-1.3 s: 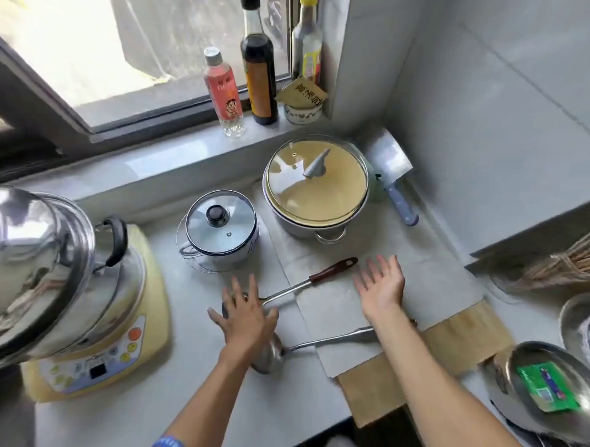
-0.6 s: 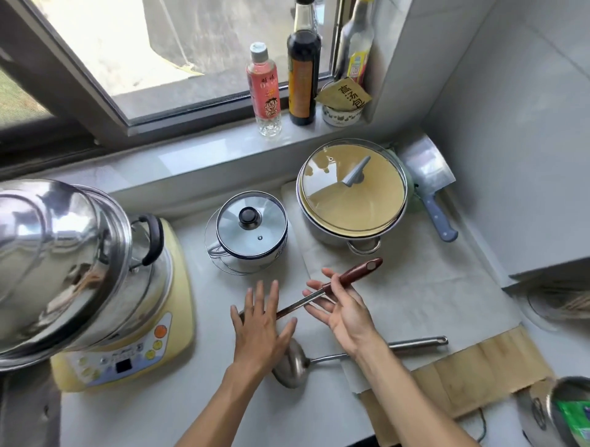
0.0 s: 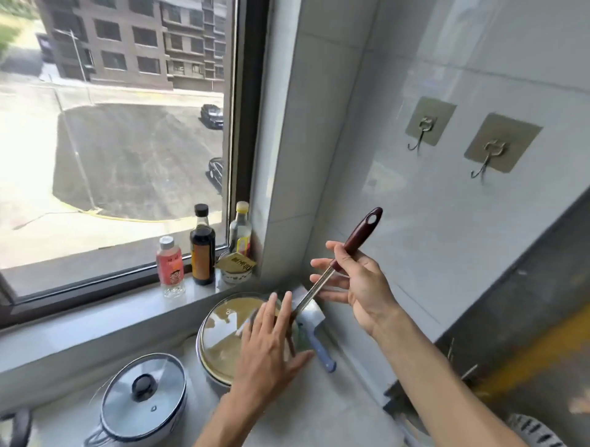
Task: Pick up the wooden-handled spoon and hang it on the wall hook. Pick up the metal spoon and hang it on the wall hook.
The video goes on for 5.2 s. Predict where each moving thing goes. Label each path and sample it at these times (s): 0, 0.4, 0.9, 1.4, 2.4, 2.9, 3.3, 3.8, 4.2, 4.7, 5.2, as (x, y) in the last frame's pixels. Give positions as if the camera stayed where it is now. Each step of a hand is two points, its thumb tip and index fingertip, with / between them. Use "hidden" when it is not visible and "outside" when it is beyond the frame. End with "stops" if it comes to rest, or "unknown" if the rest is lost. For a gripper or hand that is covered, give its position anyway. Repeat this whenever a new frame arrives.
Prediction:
wooden-handled metal spatula spoon: (324, 277) (367, 203) (371, 208) (372, 214) (376, 207) stops
stainless steel ladle: outside outside outside outside outside outside outside outside (357, 312) (429, 241) (426, 246)
left hand: (316, 344)/(290, 287) (367, 270)/(339, 219) (371, 265)/(347, 223) (364, 261)/(345, 224) outside/(256, 413) outside outside outside (339, 415)/(321, 344) (416, 333)/(395, 273) (413, 339)/(395, 280)
right hand: (341, 241)/(330, 241) (379, 170)/(370, 176) (380, 179)/(370, 185) (379, 191)/(374, 196) (330, 404)/(327, 395) (347, 445)/(359, 438) outside (289, 444)/(280, 434) (370, 279)/(358, 270) (440, 195)/(424, 199) (435, 208)/(419, 210)

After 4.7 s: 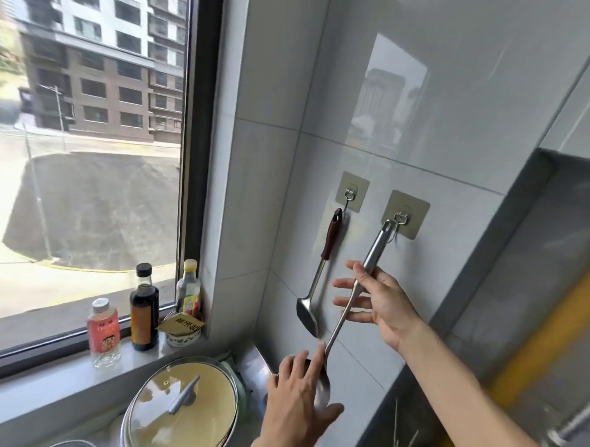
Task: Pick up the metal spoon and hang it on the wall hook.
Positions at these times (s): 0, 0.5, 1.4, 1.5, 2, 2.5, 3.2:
stainless steel ladle: (348, 306) (349, 310) (356, 312) (359, 308) (362, 303) stops
left hand: (345, 404)/(324, 338) (346, 410)/(327, 344) (354, 396)/(337, 340) (356, 395)/(338, 340) (322, 351)/(313, 309) (321, 325)/(312, 291) (321, 323)/(312, 290)
right hand: (354, 262)/(345, 264) (353, 273)/(343, 275) (363, 324)/(359, 314) (351, 340)/(345, 323) (355, 351)/(347, 317) stops

